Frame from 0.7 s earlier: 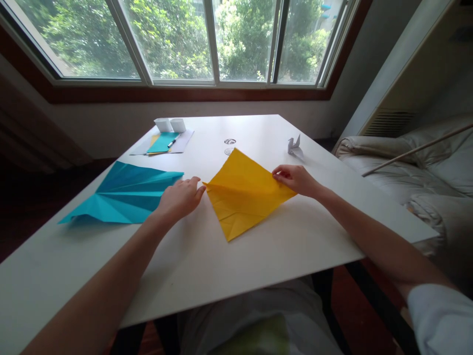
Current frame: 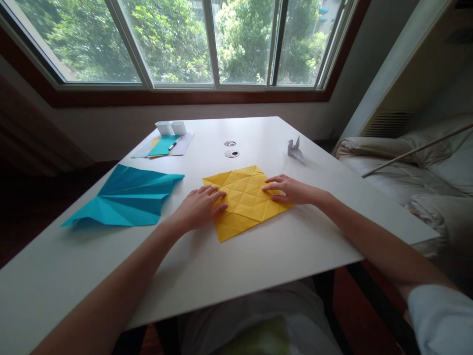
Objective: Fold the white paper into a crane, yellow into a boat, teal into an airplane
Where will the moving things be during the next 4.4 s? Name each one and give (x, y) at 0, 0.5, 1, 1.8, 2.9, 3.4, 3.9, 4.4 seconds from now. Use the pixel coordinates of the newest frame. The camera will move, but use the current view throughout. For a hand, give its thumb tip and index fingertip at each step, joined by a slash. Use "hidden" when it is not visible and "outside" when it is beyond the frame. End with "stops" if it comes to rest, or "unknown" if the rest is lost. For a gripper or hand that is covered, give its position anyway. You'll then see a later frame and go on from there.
yellow origami paper: (245, 199) (245, 203) (245, 203) (243, 196) (243, 189) (244, 196) (247, 204) (256, 222)
left hand: (227, 204)/(226, 195) (224, 206)/(223, 193) (215, 190)/(210, 190) (219, 189)/(212, 173) (209, 180)/(206, 169) (223, 189)/(222, 184) (220, 188)/(220, 186) (225, 195)/(229, 186)
right hand: (272, 198)/(263, 191) (272, 201)/(267, 198) (273, 192)/(271, 183) (270, 185)/(268, 169) (272, 175)/(270, 173) (271, 183)/(267, 178) (281, 165)/(274, 169) (272, 188)/(263, 184)

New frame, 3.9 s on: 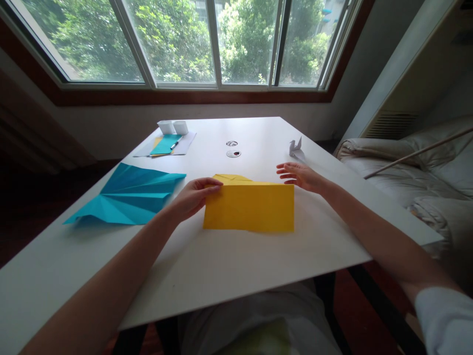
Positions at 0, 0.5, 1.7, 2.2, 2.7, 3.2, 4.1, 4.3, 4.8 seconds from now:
yellow origami paper: (249, 204) (258, 222) (247, 188) (243, 188) (250, 196) (245, 204) (249, 213) (248, 211) (248, 206)
left hand: (221, 188)/(222, 186) (227, 195)/(231, 186) (224, 187)/(224, 174) (229, 185)/(228, 174) (235, 189)/(233, 186) (238, 196)/(235, 187) (242, 220)/(247, 201) (240, 215)/(245, 199) (236, 209)/(234, 213)
right hand: (284, 166)/(277, 169) (274, 188)/(265, 184) (276, 174)/(273, 165) (267, 179)/(265, 175) (268, 178)/(265, 177) (261, 188)/(257, 182) (260, 234)/(248, 209) (260, 233)/(249, 214) (260, 204)/(261, 204)

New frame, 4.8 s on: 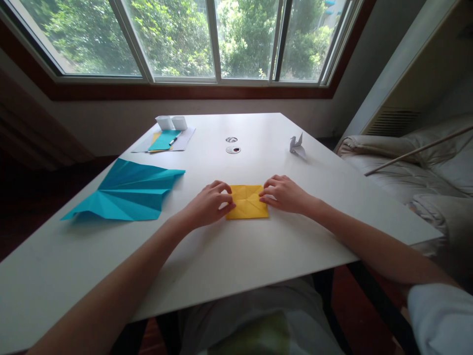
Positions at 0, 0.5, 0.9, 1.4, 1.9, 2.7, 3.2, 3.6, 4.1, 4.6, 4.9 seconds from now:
left hand: (236, 206)/(234, 209) (248, 213)/(251, 196) (248, 210)/(239, 190) (230, 200)/(231, 191) (228, 200)/(231, 194) (230, 200)/(232, 196) (228, 203)/(230, 206) (244, 210)/(252, 209) (243, 209)/(244, 209) (233, 197)/(226, 200) (235, 194)/(229, 197)
right hand: (260, 201)/(261, 200) (257, 203)/(248, 195) (254, 206)/(250, 187) (264, 199)/(259, 184) (268, 195)/(262, 187) (267, 196)/(261, 184) (269, 196)/(265, 198) (261, 204)/(254, 201) (262, 207)/(260, 199) (268, 201)/(272, 198) (267, 201)/(266, 192)

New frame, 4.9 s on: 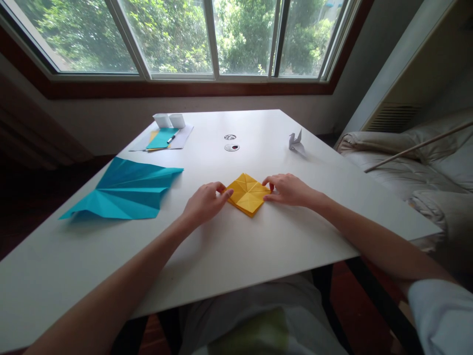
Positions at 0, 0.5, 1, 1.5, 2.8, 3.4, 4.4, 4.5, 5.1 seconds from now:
yellow origami paper: (248, 194) (246, 191) (244, 193) (245, 182) (247, 202) stops
left hand: (232, 191)/(227, 194) (233, 191)/(227, 190) (231, 192)/(226, 176) (225, 184)/(226, 174) (229, 202)/(234, 205) (229, 200)/(244, 199) (221, 201)/(229, 203) (227, 201)/(235, 200) (237, 207)/(244, 207)
right hand: (264, 198)/(264, 189) (262, 196)/(262, 186) (260, 198)/(258, 186) (264, 180)/(263, 178) (266, 207)/(260, 199) (259, 196)/(250, 186) (270, 210)/(266, 202) (269, 211)/(265, 202) (263, 196)/(262, 198)

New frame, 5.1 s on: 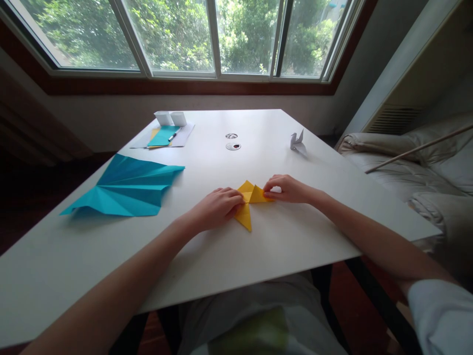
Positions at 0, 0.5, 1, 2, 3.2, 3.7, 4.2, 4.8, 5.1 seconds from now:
yellow origami paper: (248, 200) (250, 199) (248, 200) (249, 202) (242, 196) (250, 175) (252, 203) (249, 194) (249, 195)
left hand: (240, 206)/(247, 206) (243, 209)/(256, 204) (242, 209)/(256, 205) (243, 206)/(253, 203) (230, 195)/(229, 192) (228, 184)/(230, 184) (235, 205)/(236, 206) (237, 204)/(242, 206) (236, 205)/(248, 205)
right hand: (266, 195)/(265, 197) (266, 188)/(265, 186) (255, 195)/(259, 183) (248, 177)/(250, 173) (257, 194)/(255, 182) (262, 185)/(260, 178) (265, 202)/(260, 200) (259, 197)/(260, 196) (258, 198)/(254, 192)

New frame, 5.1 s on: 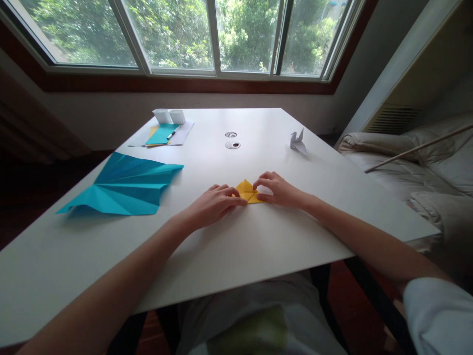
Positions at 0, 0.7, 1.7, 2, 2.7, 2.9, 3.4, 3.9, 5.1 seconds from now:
yellow origami paper: (248, 193) (251, 194) (248, 194) (250, 194) (243, 189) (248, 182) (245, 180) (243, 184) (251, 192)
left hand: (235, 204)/(247, 204) (235, 203)/(248, 205) (234, 206)/(250, 205) (233, 205)/(249, 204) (239, 198)/(236, 203) (237, 188)/(236, 193) (246, 180)/(245, 178) (243, 180)/(239, 172) (244, 188)/(241, 182)
right hand: (258, 196)/(253, 190) (244, 185)/(245, 177) (254, 200)/(253, 194) (261, 202)/(257, 198) (259, 196)/(258, 196) (250, 204)/(241, 195) (249, 192)/(246, 175) (248, 193)/(243, 177) (257, 184)/(253, 180)

